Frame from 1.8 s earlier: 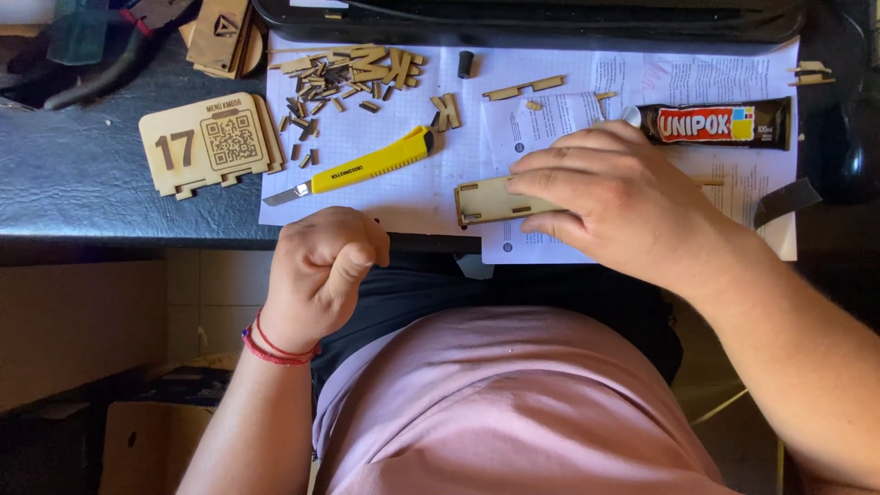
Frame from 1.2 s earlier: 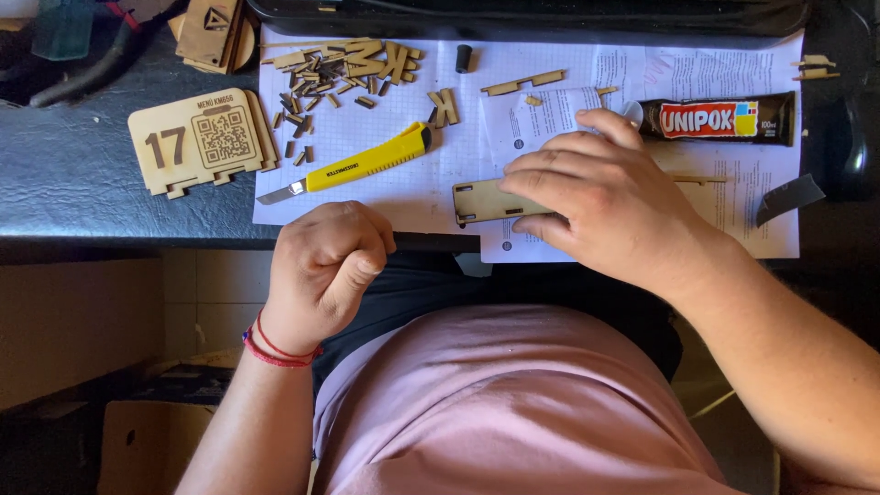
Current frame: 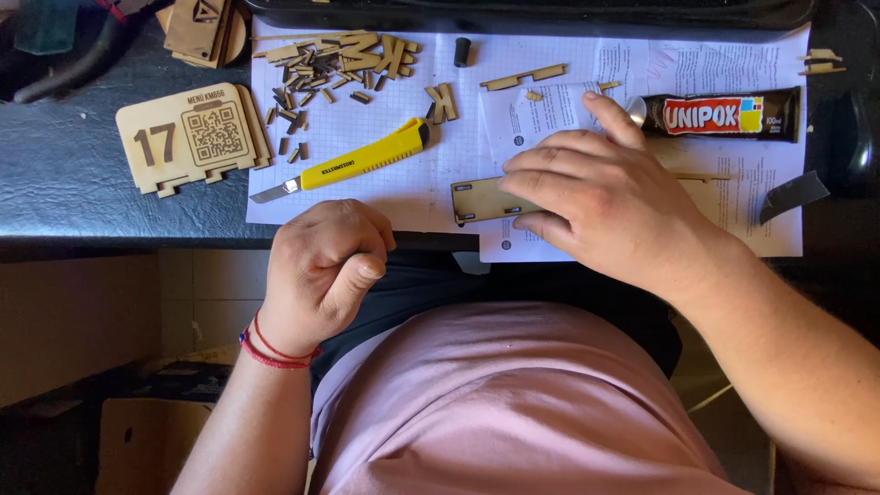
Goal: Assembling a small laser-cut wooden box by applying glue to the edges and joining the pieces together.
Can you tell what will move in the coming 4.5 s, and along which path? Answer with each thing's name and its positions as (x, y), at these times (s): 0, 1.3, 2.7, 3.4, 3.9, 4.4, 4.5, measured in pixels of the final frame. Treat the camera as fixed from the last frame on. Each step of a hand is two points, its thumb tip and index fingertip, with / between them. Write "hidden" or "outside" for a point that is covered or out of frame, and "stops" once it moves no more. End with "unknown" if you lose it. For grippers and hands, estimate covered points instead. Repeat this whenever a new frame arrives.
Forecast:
slotted rectangular wooden plate: (506, 198) (514, 196) (515, 212) (588, 338) (620, 454) (639, 471) (646, 481)
left hand: (373, 259)/(377, 269) (473, 226)/(461, 178) (471, 231)/(463, 205) (521, 382)/(534, 338) outside/(562, 472) outside/(627, 489) outside
right hand: (521, 222)/(505, 188) (591, 234)/(583, 214) (566, 220)/(572, 167) (629, 350)/(631, 324) outside/(673, 455) outside/(701, 473) outside/(671, 469)

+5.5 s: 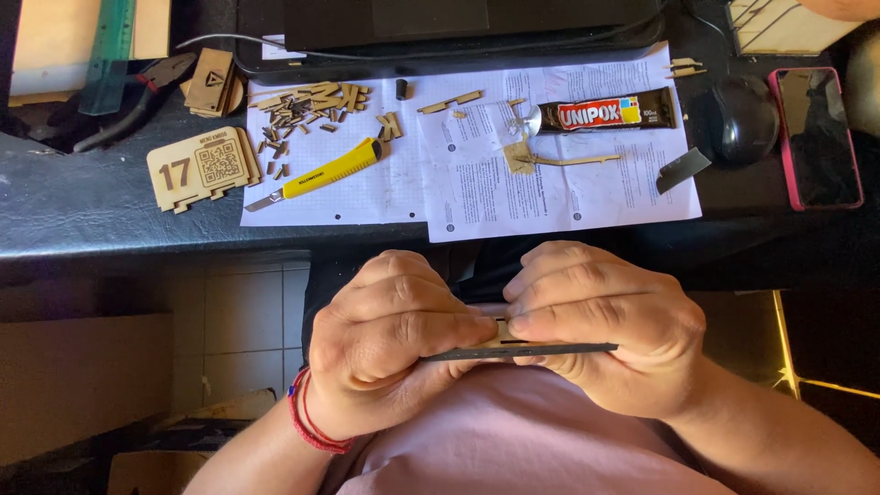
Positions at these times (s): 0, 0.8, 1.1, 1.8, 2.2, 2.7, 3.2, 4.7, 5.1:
slotted rectangular wooden plate: (512, 345) (515, 340) (502, 339) (534, 339) (536, 331) (533, 292) (498, 319) (526, 358) (521, 360)
left hand: (474, 361)/(488, 330) (469, 353)/(479, 333) (482, 373)/(469, 333) (450, 367)/(453, 336) (466, 373)/(450, 334) (442, 318)/(453, 254) (403, 329)/(425, 307) (464, 421)/(475, 381) (432, 410)/(465, 386)
right hand: (521, 364)/(517, 328) (531, 379)/(525, 317) (582, 355)/(574, 332) (619, 360)/(617, 328) (601, 343)/(603, 316) (586, 270)/(575, 257) (583, 285)/(558, 301) (591, 358)/(586, 336) (587, 367)/(583, 339)

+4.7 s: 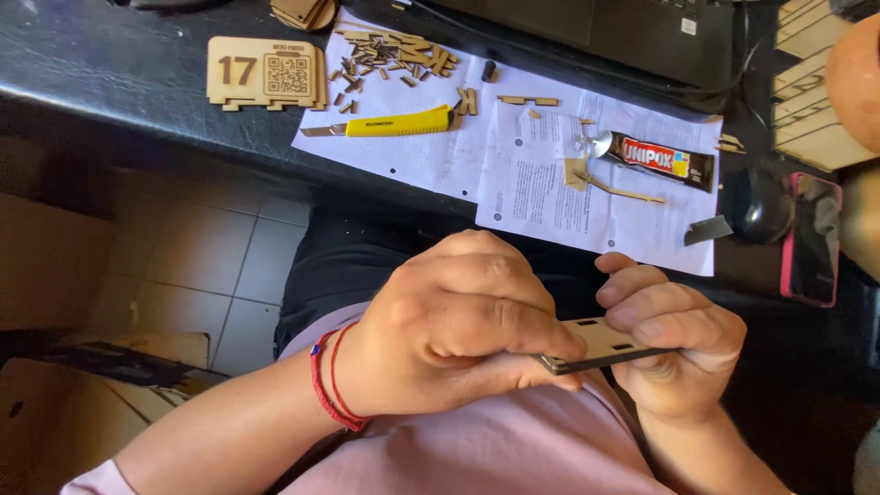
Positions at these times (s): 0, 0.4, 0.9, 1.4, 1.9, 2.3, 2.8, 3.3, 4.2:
slotted rectangular wooden plate: (601, 344) (598, 344) (550, 332) (556, 317) (553, 297) (557, 314) (553, 328) (551, 333) (513, 184)
left hand: (566, 380)/(577, 347) (544, 361)/(562, 350) (514, 335)/(514, 303) (518, 305)/(517, 299) (504, 298)/(517, 284) (517, 312)/(511, 299) (525, 339)/(520, 312) (519, 346)/(527, 325) (485, 188)/(486, 171)
right hand: (642, 363)/(639, 343) (642, 369)/(634, 345) (604, 390)/(604, 351) (582, 392)/(603, 317) (597, 329)/(611, 307) (610, 349)/(609, 320) (629, 361)/(607, 328) (609, 343)/(610, 336) (553, 208)/(541, 201)

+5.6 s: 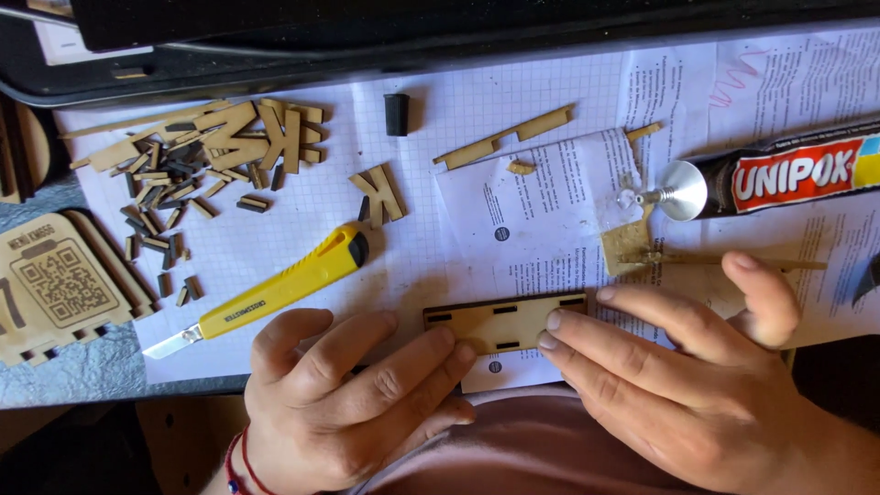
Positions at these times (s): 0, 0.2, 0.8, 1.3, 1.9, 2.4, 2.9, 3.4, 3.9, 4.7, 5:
slotted rectangular wooden plate: (506, 326) (506, 327) (512, 333) (513, 335) (514, 329) (515, 331) (524, 370) (540, 396) (529, 367) (521, 346) (523, 366)
left hand: (475, 402)/(467, 346) (471, 410)/(472, 351) (500, 434)/(494, 348) (496, 420)/(493, 346) (493, 401)/(494, 343) (494, 420)/(499, 346) (507, 483)/(508, 384) (405, 422)/(416, 373) (428, 378)/(468, 367) (417, 356)/(458, 354) (425, 390)/(460, 368)
right hand: (569, 346)/(555, 357) (563, 353)/(555, 361) (553, 364)/(546, 351) (554, 358)/(545, 357) (577, 370)/(550, 356) (599, 341)/(548, 336) (620, 374)/(548, 359) (688, 383)/(659, 341) (651, 365)/(610, 349) (649, 336)/(600, 322) (641, 347)/(601, 338)

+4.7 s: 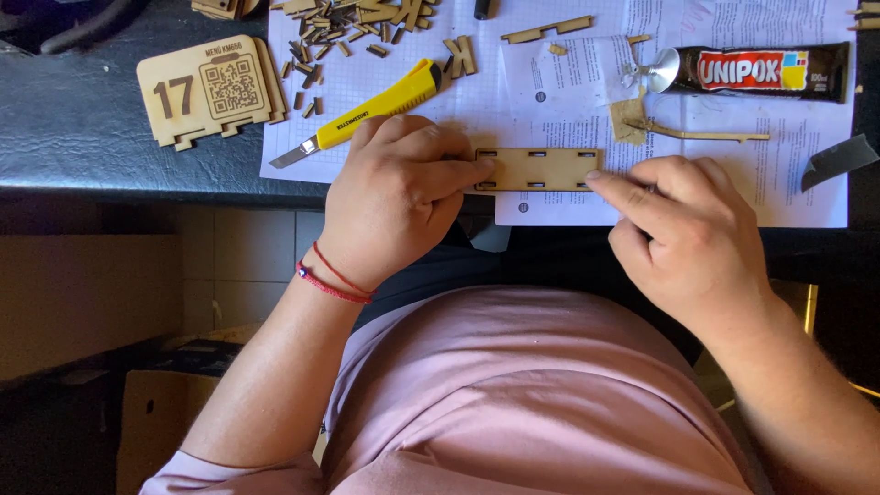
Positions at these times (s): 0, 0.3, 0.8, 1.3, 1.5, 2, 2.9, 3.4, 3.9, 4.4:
slotted rectangular wooden plate: (538, 169) (539, 170) (542, 177) (588, 258) (591, 288) (581, 356) (529, 328) (511, 314) (493, 304) (474, 302)
notched wooden scrap strip: (547, 29) (547, 29) (547, 29) (547, 29) (547, 29) (547, 29) (547, 29) (547, 29) (536, 31) outside
left hand: (461, 172)/(492, 169) (467, 179)/(494, 164) (519, 195)/(517, 158) (550, 259)/(532, 227) (551, 295)/(530, 262) (565, 365)/(545, 333) (522, 298)/(534, 303) (505, 286)/(518, 284) (484, 275)/(499, 274) (462, 273)/(483, 274)
right hand: (632, 201)/(595, 177) (625, 201)/(595, 179) (617, 212)/(626, 151) (620, 266)/(643, 256) (621, 293)/(649, 285) (608, 374)/(615, 350) (586, 391)/(568, 292) (657, 151)/(655, 135) (574, 28)/(577, 35) outside

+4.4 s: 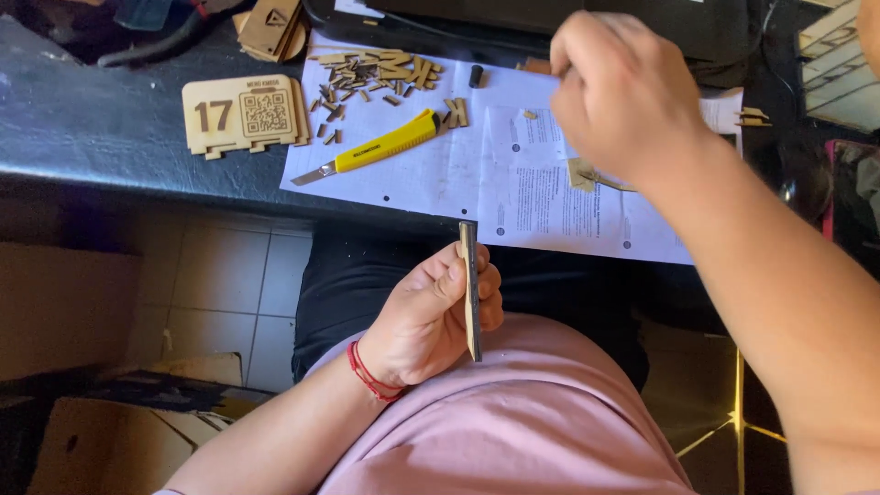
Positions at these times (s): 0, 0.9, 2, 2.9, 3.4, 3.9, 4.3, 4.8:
slotted rectangular wooden plate: (470, 290) (483, 298) (494, 311) (496, 293) (494, 292) (502, 306) (505, 316) (533, 370)
notched wooden scrap strip: (545, 67) (500, 286) (521, 331) (529, 373) (530, 366) (584, 372) (586, 360) (631, 372)
left hand: (462, 267)/(476, 272) (473, 275)/(474, 285) (485, 289)/(496, 297) (483, 275)/(488, 285) (483, 277)/(488, 285) (489, 308)/(479, 296) (502, 326)/(493, 304) (522, 364)/(527, 351)
right hand: (596, 67)/(573, 74) (532, 272)/(523, 280) (547, 342)/(540, 322) (511, 372)/(533, 366) (509, 367)/(528, 360) (526, 356)/(559, 366) (536, 415)/(558, 329) (637, 357)/(629, 340)

